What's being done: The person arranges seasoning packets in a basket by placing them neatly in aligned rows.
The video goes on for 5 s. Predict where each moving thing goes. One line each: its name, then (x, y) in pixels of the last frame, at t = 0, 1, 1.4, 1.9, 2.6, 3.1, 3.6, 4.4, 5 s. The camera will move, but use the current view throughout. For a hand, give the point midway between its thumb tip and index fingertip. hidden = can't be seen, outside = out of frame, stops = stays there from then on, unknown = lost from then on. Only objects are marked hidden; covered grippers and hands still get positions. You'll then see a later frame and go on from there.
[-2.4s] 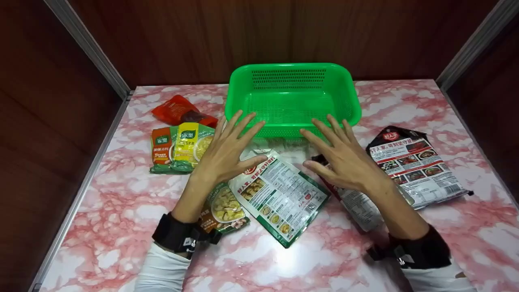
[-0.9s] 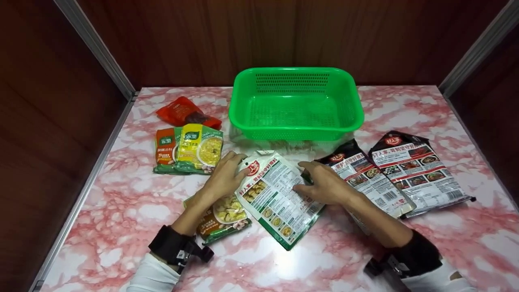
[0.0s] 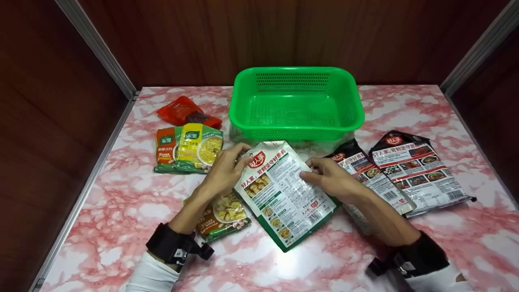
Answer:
white and green mushroom soup seasoning packet: (285, 193) (298, 131) (316, 102) (314, 106) (313, 106) (307, 104) (287, 94) (322, 119) (323, 121)
left hand: (258, 152) (256, 104) (278, 114) (302, 134) (303, 135) (298, 131) (278, 120) (293, 132) (297, 135)
right hand: (302, 174) (333, 131) (351, 109) (348, 113) (347, 113) (346, 106) (338, 110) (327, 124) (346, 116)

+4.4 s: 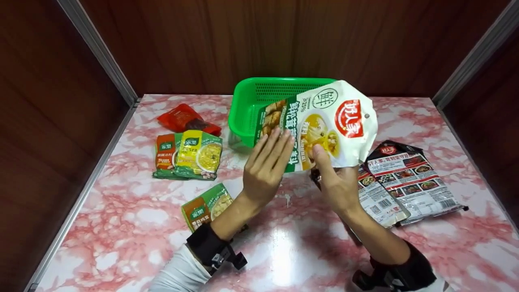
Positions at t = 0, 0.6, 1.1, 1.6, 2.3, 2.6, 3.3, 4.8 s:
white and green mushroom soup seasoning packet: (318, 128) (319, 129) (335, 120) (369, 102) (371, 85) (365, 74) (340, 92) (337, 95)
left hand: (290, 140) (295, 143) (303, 146) (275, 127) (268, 134) stops
right hand: (323, 133) (341, 125) (358, 115) (395, 103) (391, 81) (376, 72) (352, 86) (340, 92)

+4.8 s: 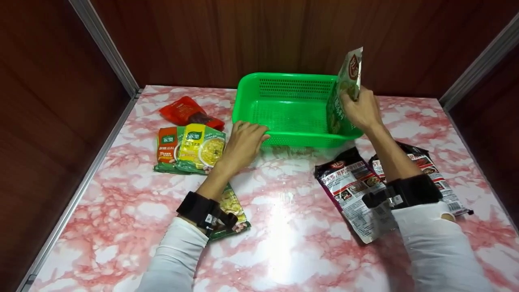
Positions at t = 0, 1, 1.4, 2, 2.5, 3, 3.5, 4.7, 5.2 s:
purple pickled fish seasoning packet: (359, 194) (359, 194) (359, 194) (361, 195) (361, 194) (365, 194) (363, 193) (344, 152) (341, 129)
left hand: (274, 132) (273, 132) (274, 132) (274, 132) (274, 132) (274, 131) (274, 131) (292, 120) (312, 135)
right hand: (346, 91) (364, 95) (374, 119) (369, 163) (369, 169) (370, 170) (374, 166) (372, 137) (372, 115)

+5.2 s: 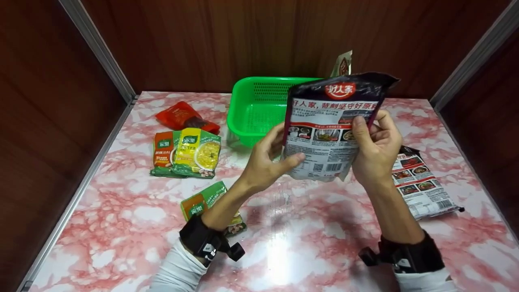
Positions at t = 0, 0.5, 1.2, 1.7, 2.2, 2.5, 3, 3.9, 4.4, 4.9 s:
purple pickled fish seasoning packet: (330, 129) (325, 131) (324, 130) (316, 124) (298, 109) (304, 111) (311, 125) (314, 125) (333, 113) (356, 105)
left hand: (304, 136) (317, 149) (316, 148) (307, 141) (286, 125) (281, 122) (292, 132) (297, 134) (297, 133) (273, 127)
right hand: (361, 116) (356, 118) (354, 118) (349, 110) (330, 116) (312, 123) (323, 118) (332, 119) (353, 109) (374, 100)

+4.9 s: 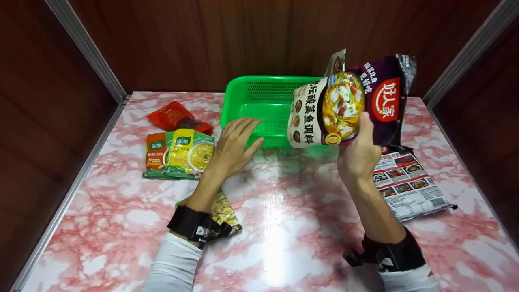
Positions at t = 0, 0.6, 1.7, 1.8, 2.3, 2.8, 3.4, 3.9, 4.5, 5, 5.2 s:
purple pickled fish seasoning packet: (349, 105) (352, 105) (331, 81) (328, 79) (317, 86) (316, 92) (317, 91) (316, 91) (315, 91) stops
right hand: (367, 100) (371, 98) (352, 74) (345, 72) (327, 76) (327, 74) (325, 78) (324, 81) (315, 90) stops

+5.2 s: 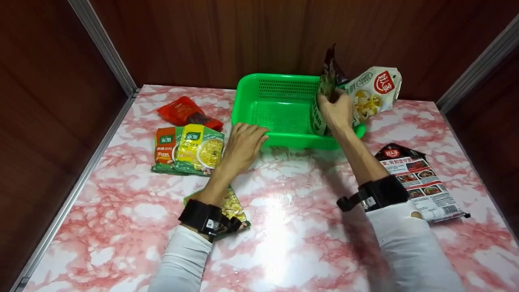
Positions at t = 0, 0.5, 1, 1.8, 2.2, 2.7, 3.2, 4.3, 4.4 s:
white and green mushroom soup seasoning packet: (366, 101) (366, 101) (366, 101) (361, 102) (357, 98) (347, 96) stops
right hand: (330, 89) (347, 91) (400, 96) (374, 97) (369, 94) (358, 97) (354, 99) (382, 136) (389, 142)

